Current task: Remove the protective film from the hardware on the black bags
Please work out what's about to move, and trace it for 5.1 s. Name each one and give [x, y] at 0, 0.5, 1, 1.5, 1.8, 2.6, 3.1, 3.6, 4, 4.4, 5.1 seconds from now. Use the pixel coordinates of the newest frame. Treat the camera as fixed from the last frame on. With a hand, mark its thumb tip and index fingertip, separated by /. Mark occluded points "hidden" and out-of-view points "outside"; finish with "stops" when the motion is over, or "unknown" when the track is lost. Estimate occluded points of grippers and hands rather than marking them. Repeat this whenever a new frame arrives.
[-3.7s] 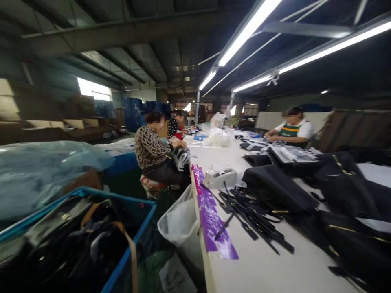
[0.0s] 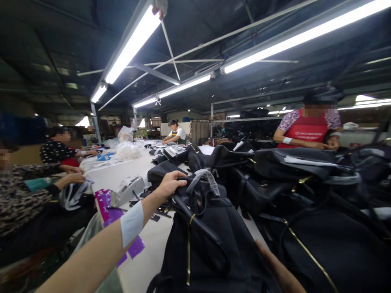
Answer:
black backpack with gold hardware: [208, 244] [217, 234] [219, 243] [222, 252] [220, 254] [211, 228] [210, 237] [221, 239] [225, 247] [230, 253] [226, 253]
left hand: [189, 183]/[187, 178] [205, 179]/[203, 175] [188, 174]/[187, 176] [191, 209]/[197, 201] [200, 219]/[203, 219] [181, 227]/[189, 216] [173, 213]/[175, 213] unknown

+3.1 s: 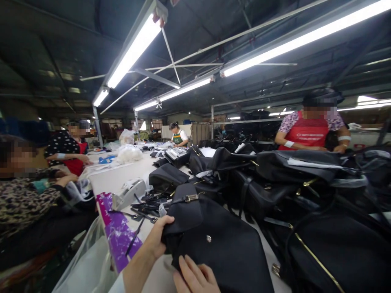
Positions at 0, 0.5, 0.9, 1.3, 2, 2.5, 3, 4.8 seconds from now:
black backpack with gold hardware: [214, 244] [225, 246] [230, 254] [235, 261] [231, 261] [230, 263] [230, 264] [232, 266]

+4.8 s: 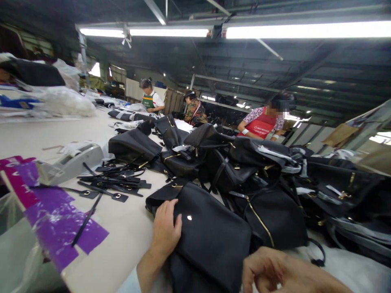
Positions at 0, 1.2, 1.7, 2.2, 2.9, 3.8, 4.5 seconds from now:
black backpack with gold hardware: [205, 236] [192, 224] [193, 229] [209, 222] [204, 212] [202, 217] [202, 217]
left hand: [176, 215]/[178, 201] [181, 226]/[184, 219] [202, 195]/[206, 194] [217, 199]/[220, 205] [210, 205]/[211, 209] [207, 204]/[207, 211] [205, 199]/[205, 209]
right hand: outside [211, 212]/[210, 217] [222, 228]/[212, 222] [231, 216]/[220, 201] [223, 197]/[215, 200] [218, 197]/[217, 207] [224, 198]/[217, 198]

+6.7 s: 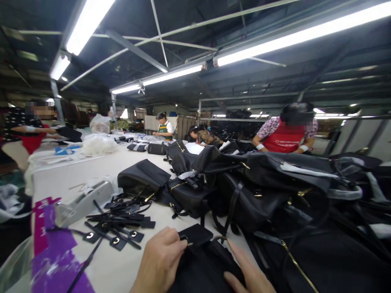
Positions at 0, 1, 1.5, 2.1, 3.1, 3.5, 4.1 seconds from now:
black backpack with gold hardware: [202, 266] [215, 278] [212, 286] outside outside outside outside
left hand: [180, 242]/[186, 251] [198, 261]/[199, 270] [201, 288]/[202, 246] [200, 288]/[208, 260] [205, 290]/[207, 274] [203, 281]/[207, 275] [204, 290]/[207, 277]

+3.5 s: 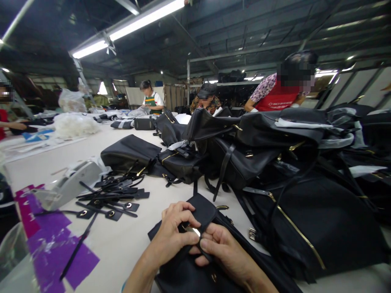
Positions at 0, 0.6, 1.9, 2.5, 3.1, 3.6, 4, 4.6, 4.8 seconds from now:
black backpack with gold hardware: [211, 256] [214, 257] [216, 262] [213, 263] [217, 268] [217, 268] [220, 272] [224, 276] [223, 275]
left hand: [195, 236]/[198, 230] [196, 241]/[199, 231] [195, 240]/[194, 237] [191, 236]/[192, 235] [195, 242]/[192, 236] [192, 243]/[190, 236] [194, 242]/[190, 238] [183, 241]/[191, 244] [184, 243]/[191, 247]
right hand: [196, 244]/[188, 229] [199, 245]/[189, 230] [193, 248]/[190, 242] [190, 248]/[193, 248] [190, 251]/[192, 252] [191, 249]/[194, 250] [191, 252]/[187, 244] [190, 253]/[186, 244] [190, 255]/[185, 246]

